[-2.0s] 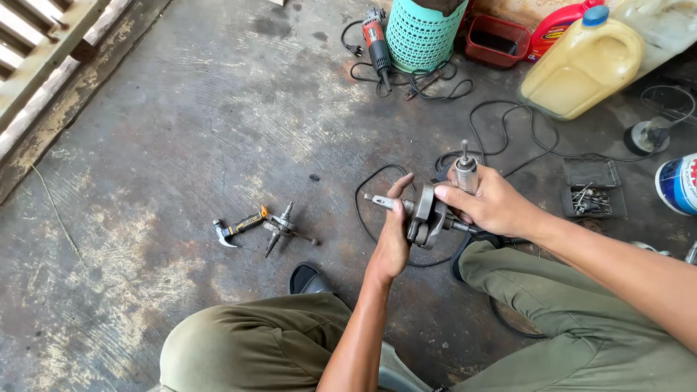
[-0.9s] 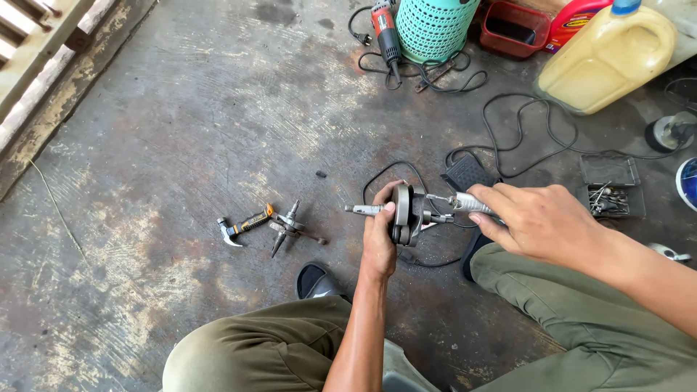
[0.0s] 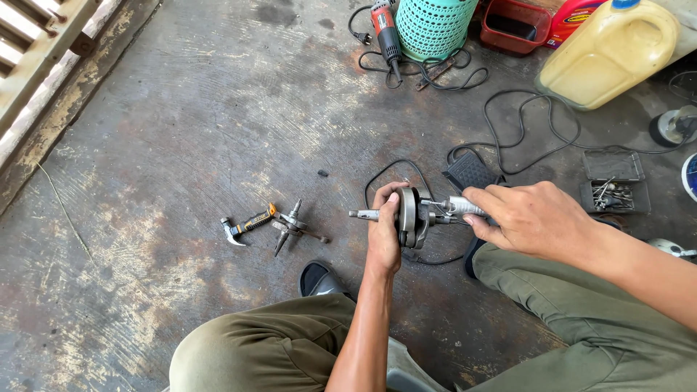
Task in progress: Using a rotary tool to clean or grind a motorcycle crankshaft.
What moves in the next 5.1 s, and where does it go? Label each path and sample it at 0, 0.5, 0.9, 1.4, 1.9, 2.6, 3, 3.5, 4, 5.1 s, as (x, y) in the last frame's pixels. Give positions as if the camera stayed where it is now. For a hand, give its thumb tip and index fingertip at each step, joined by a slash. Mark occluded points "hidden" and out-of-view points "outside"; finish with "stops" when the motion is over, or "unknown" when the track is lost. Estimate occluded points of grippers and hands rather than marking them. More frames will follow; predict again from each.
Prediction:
silver rotary tool handpiece: (466, 206) (466, 206) (465, 210) (466, 215) (463, 215) (465, 216) (467, 213) (466, 218) stops
right hand: (474, 213)/(473, 191) (475, 216)/(473, 192) (472, 219)/(470, 198) (473, 223)/(475, 206) (471, 224)/(471, 205) (474, 225)/(472, 205) (475, 220)/(473, 201) (475, 227)/(471, 206) (476, 227)/(469, 206) (476, 232)/(470, 213)

